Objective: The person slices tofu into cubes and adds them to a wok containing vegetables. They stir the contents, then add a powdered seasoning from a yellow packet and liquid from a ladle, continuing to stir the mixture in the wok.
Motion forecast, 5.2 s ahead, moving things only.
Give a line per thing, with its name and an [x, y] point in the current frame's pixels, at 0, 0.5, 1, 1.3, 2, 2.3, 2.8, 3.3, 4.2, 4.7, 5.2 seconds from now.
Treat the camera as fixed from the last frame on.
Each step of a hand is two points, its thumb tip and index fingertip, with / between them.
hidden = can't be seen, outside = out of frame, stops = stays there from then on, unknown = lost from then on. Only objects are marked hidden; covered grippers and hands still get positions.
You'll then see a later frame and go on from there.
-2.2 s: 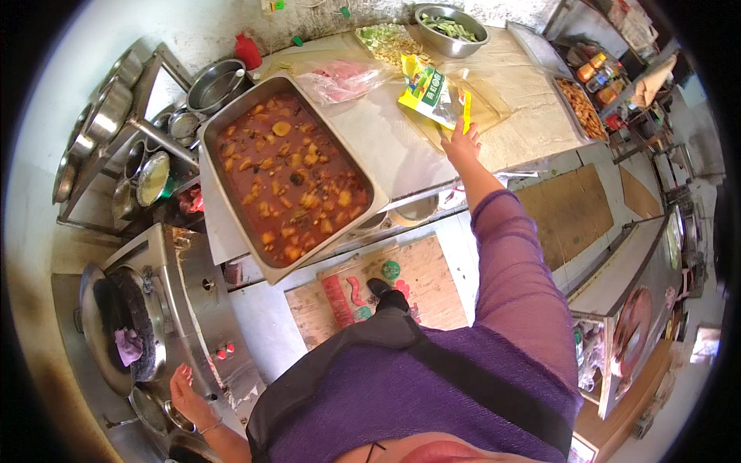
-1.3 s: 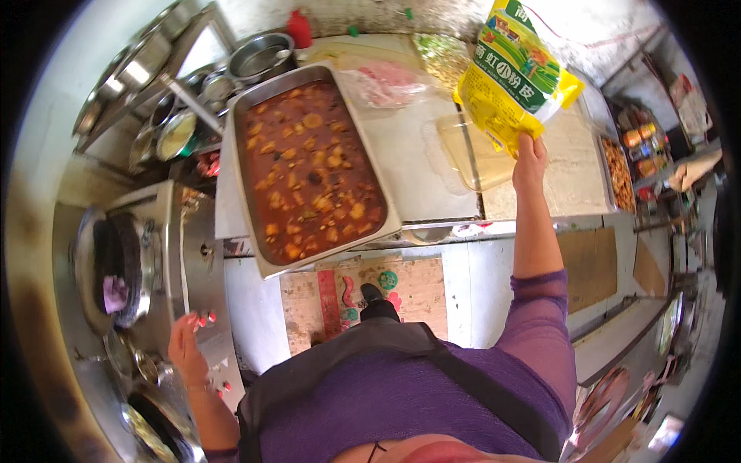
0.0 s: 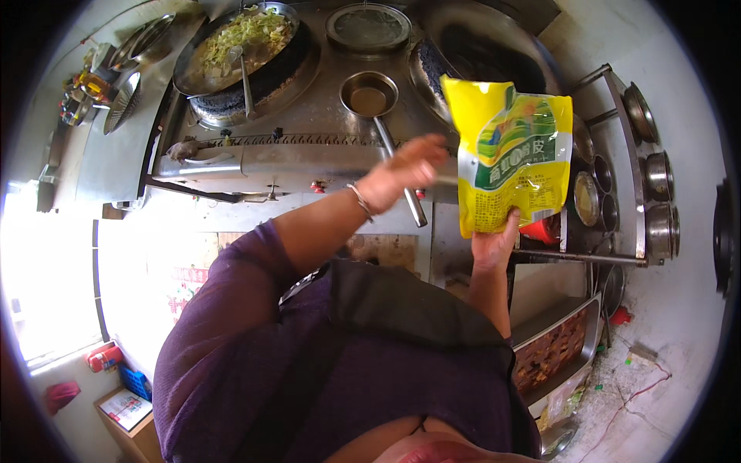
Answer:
yellow and green food packet: [513, 153] [433, 99] [435, 102] [438, 90] [443, 83] [388, 47] [500, 164] [358, 414] hidden hidden hidden
left hand: [429, 169]/[440, 141] [362, 61]/[392, 71] [364, 81]/[378, 79] [361, 89]/[370, 86] [352, 73]/[363, 73] [349, 77]/[362, 85] [352, 93]/[359, 92] [381, 197]/[390, 202] [302, 242]/[305, 241] [323, 113]/[321, 89] [325, 110]/[336, 91]
right hand: [516, 210]/[509, 189] [475, 117]/[476, 112] [477, 98]/[476, 100] [487, 89]/[484, 91] [488, 89]/[486, 90] [404, 36]/[431, 35] [530, 215]/[524, 205] [335, 423]/[337, 418] [348, 445]/[347, 440] [389, 360]/[391, 354] [437, 240]/[445, 227]

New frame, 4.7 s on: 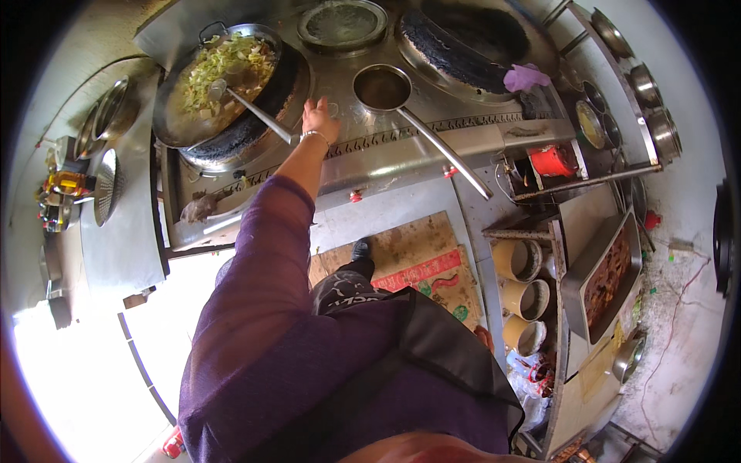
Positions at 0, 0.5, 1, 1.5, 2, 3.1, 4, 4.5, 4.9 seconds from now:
left hand: [335, 121]/[324, 97] [331, 118]/[334, 95] [333, 117]/[323, 107] [347, 78]/[334, 68] [332, 70]/[314, 64] [333, 74]/[329, 61] [355, 76]/[348, 76] [339, 123]/[330, 117] [393, 106]/[386, 84]
right hand: [482, 334]/[479, 328] [498, 207]/[496, 193] [459, 169]/[449, 173] [464, 169]/[456, 174] [474, 176]/[465, 178] [469, 171]/[462, 175] [469, 169]/[462, 173] [468, 164]/[461, 171] [463, 169]/[456, 174]

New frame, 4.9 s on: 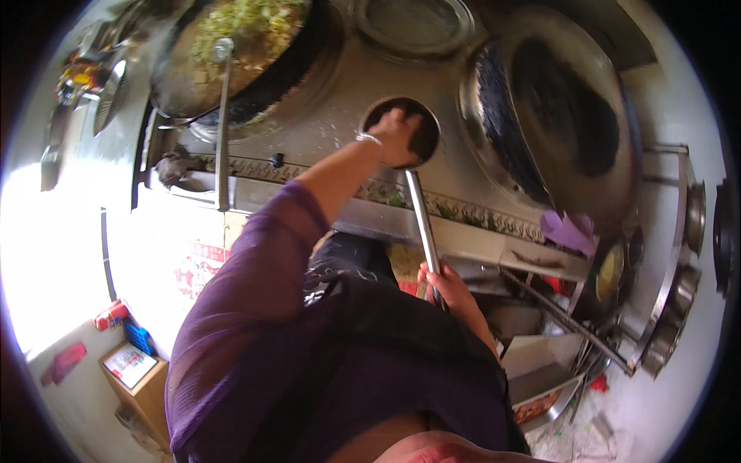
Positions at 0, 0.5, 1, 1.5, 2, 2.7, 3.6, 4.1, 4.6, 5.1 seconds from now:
translucent starch noodle sheets: hidden hidden [410, 125] [406, 120] [415, 82] hidden hidden hidden hidden hidden
left hand: [410, 150]/[419, 118] [399, 131]/[410, 124] [411, 146]/[415, 123] [415, 117]/[411, 110] [417, 56]/[422, 57] outside [383, 195]/[402, 177] [395, 202]/[402, 187] [404, 194]/[403, 180] [347, 163]/[355, 154]
right hand: [430, 273]/[423, 268] [429, 272]/[423, 267] [427, 272]/[420, 268] [426, 271]/[420, 265] [430, 267]/[424, 261] [424, 270]/[420, 262] [442, 265]/[434, 261] [438, 267]/[431, 261] [433, 250]/[422, 250] [434, 250]/[423, 249]

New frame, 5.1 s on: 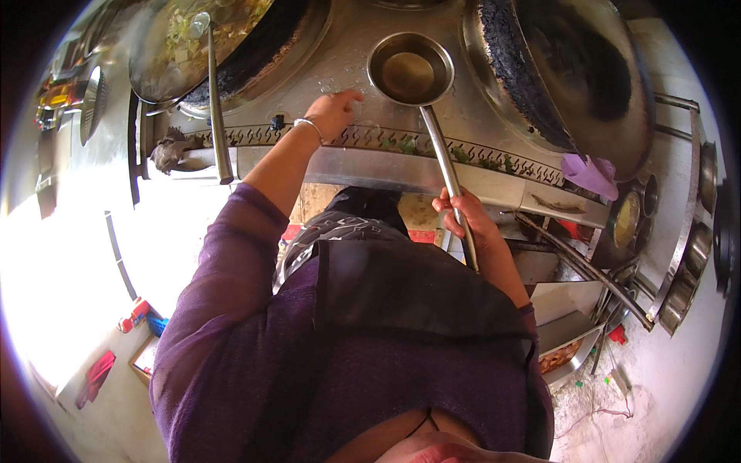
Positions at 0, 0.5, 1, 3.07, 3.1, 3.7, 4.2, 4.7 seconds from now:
deep steel water scoop with long handle: [412, 72] [412, 72] [412, 70] [420, 73] [421, 76] [418, 62] stops
left hand: [352, 115]/[358, 105] [369, 137]/[372, 121] [268, 41]/[252, 33] [430, 54]/[431, 42] [428, 45]/[429, 33] outside [423, 142]/[438, 134] [366, 65]/[369, 59]
right hand: [454, 197]/[441, 196] [457, 197]/[446, 196] [463, 194]/[452, 194] [453, 199]/[444, 199] [454, 199]/[445, 199] [472, 181]/[460, 185] [481, 178]/[470, 180] [464, 185]/[456, 182]

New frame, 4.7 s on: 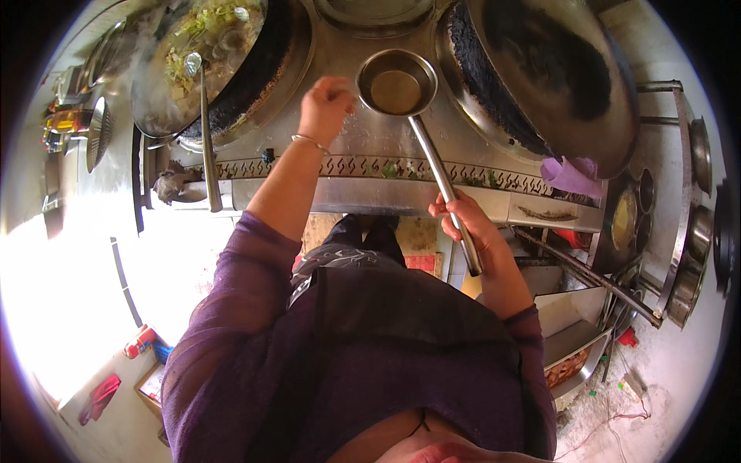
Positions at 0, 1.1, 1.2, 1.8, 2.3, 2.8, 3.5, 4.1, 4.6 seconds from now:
deep steel water scoop with long handle: [397, 86] [398, 67] [397, 66] [386, 61] [419, 28] [444, 109] [463, 122] [421, 144] [421, 144]
long steel stirring ladle: [205, 127] [205, 127] [205, 127] [205, 127] [205, 127] [205, 127] [205, 127] [198, 124] [183, 100]
translucent starch noodle sheets: hidden [335, 84] [335, 84] [329, 86] [367, 64] [303, 36] hidden hidden hidden
left hand: [346, 96]/[348, 90] [349, 78]/[358, 75] [351, 78]/[358, 75] [353, 65]/[359, 59] [355, 62]/[367, 60] [283, 29]/[294, 27] [134, 144]/[139, 138] [188, 237]/[192, 237] [196, 261]/[200, 260]
right hand: [447, 203]/[439, 202] [443, 207]/[440, 199] [442, 207]/[440, 199] [439, 205]/[450, 192] [447, 211]/[449, 200] [469, 257]/[467, 247] [492, 244]/[487, 236] [232, 122]/[241, 133] [231, 122]/[245, 114]

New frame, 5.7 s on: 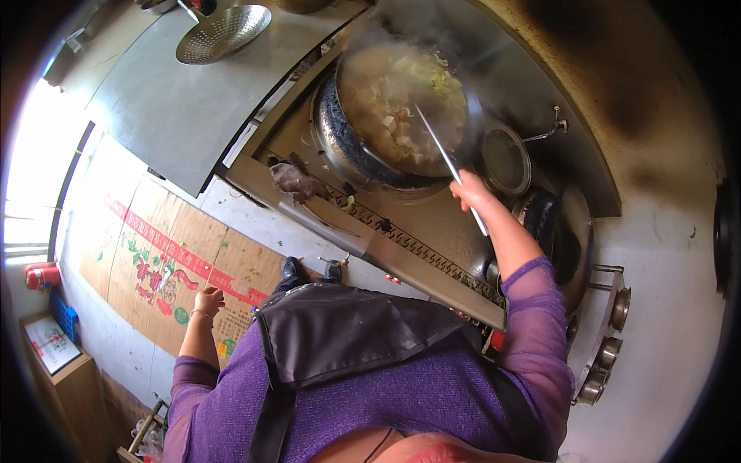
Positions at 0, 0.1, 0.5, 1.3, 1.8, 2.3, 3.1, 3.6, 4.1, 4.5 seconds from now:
long steel stirring ladle: [443, 154] [439, 148] [458, 140] [438, 151] [464, 177] [493, 161] [460, 134] [479, 170] [448, 142] [435, 130]
right hand: [452, 185]/[457, 187] [445, 175]/[448, 178] [464, 185]/[468, 167] [442, 181]/[446, 175] [480, 222]/[483, 218] [486, 179]/[485, 177] [455, 149]/[453, 146] [516, 229]/[518, 216] [470, 184]/[473, 177] [461, 191]/[464, 179]

